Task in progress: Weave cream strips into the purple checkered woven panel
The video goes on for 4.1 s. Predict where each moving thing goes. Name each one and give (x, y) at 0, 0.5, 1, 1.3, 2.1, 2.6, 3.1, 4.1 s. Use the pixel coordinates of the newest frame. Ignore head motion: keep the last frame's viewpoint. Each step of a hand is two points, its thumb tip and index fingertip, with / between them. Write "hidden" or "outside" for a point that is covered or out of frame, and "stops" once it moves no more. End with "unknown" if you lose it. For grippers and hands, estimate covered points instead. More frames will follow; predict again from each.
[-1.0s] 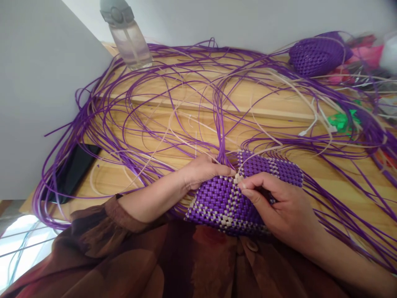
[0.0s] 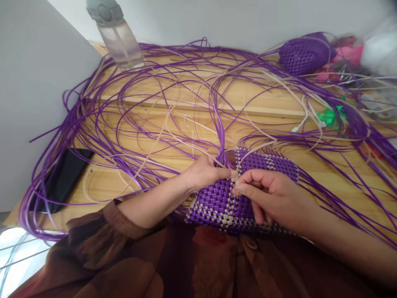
purple checkered woven panel: (242, 195) (246, 200) (248, 193) (249, 194) (245, 198) (245, 202) (243, 199) (242, 203)
cream plastic strip: (236, 180) (239, 161) (241, 137) (239, 141) (236, 160) (231, 167) (235, 147) (237, 159)
left hand: (240, 175)/(235, 174) (242, 174)/(236, 172) (242, 170)/(239, 171) (245, 173)/(242, 167) (233, 181)/(224, 177) (229, 184)/(228, 178) (232, 182)/(227, 172) (238, 183)/(229, 177)
right hand: (236, 187)/(237, 196) (235, 158)/(240, 164) (244, 109)/(250, 115) (237, 107)/(244, 113) (239, 152)/(241, 160) (238, 169)/(233, 167) (233, 156)/(236, 154) (238, 171)/(237, 174)

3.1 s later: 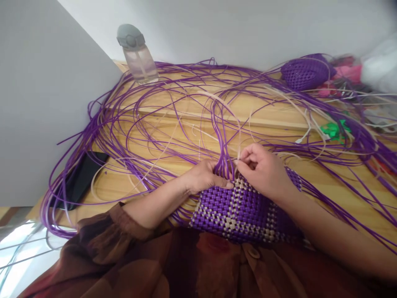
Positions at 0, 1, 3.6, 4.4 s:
cream plastic strip: (239, 156) (241, 167) (242, 173) (238, 166)
right hand: (237, 164)/(240, 163) (242, 178)/(241, 182) (258, 176)/(244, 176) (242, 165)/(248, 170)

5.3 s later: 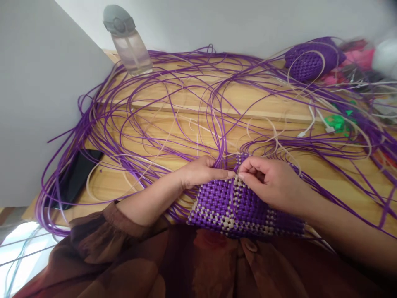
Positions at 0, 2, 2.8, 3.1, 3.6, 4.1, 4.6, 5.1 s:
cream plastic strip: (238, 172) (246, 161) (252, 159) (243, 177) (237, 172) (235, 171) (223, 169) (208, 166)
left hand: (238, 177)/(229, 182) (238, 179)/(227, 178) (245, 182)/(229, 178) (243, 182)/(227, 177) (241, 185)/(228, 177) (241, 184)/(227, 177) (234, 181)/(232, 177) (238, 183)/(229, 179)
right hand: (242, 174)/(244, 179) (250, 189)/(248, 194) (244, 145)/(240, 149) (251, 182)/(252, 186) (238, 175)/(241, 178) (236, 173)/(241, 177) (226, 168)/(228, 173) (228, 172)/(230, 176)

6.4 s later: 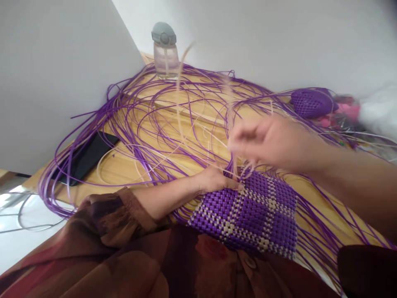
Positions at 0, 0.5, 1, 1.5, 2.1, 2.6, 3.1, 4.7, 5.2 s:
cream plastic strip: (230, 116) (209, 174) (215, 70) (219, 176) (232, 157) (211, 158) (208, 152) (204, 146) (205, 167)
right hand: (231, 142)/(238, 151) (236, 180)/(236, 186) (247, 29)/(252, 54) (234, 183)/(239, 182) (243, 172)/(237, 171) (232, 174)/(230, 180) (228, 171)/(226, 175) (211, 159)/(208, 164) (238, 198)/(238, 193)

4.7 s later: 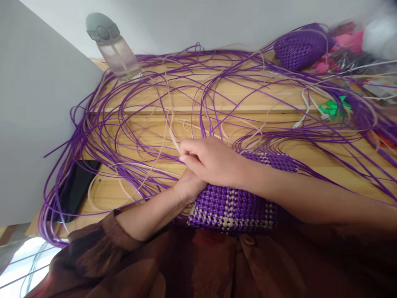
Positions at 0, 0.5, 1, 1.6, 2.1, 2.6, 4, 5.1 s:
cream plastic strip: (176, 146) (187, 166) (185, 166) (184, 155) (184, 158) stops
purple plastic strip: hidden (227, 182) (232, 187) (232, 193) (229, 188) (230, 183) (243, 151) (227, 122)
right hand: (188, 157)/(188, 163) (230, 189)/(227, 185) (235, 200)/(236, 202) (233, 199)/(235, 206) (223, 201)/(230, 209) (231, 165)/(232, 170) (223, 159)/(224, 166) (221, 105)/(225, 110)

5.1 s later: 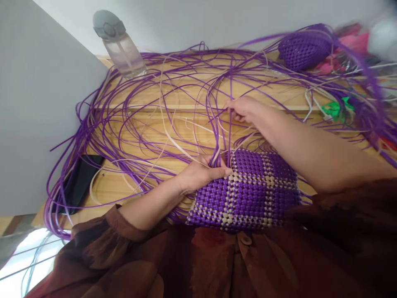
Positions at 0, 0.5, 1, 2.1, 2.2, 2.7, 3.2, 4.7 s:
purple checkered woven panel: (244, 190) (247, 189) (245, 195) (237, 201) (238, 202) (238, 200) (238, 204) (238, 204)
cream plastic strip: (189, 156) (188, 157) (187, 156) (233, 148) (233, 147) (218, 143) (229, 156) (226, 157)
purple plastic strip: (231, 120) (224, 145) (224, 145) (224, 145) (224, 145) (220, 156) (244, 184) (227, 173)
left hand: (235, 170)/(226, 173) (231, 168)/(227, 172) (232, 169)/(227, 171) (219, 182)/(220, 176) (220, 183)/(220, 177) (223, 182)/(222, 175) (227, 183)/(224, 175) (232, 184)/(228, 174)

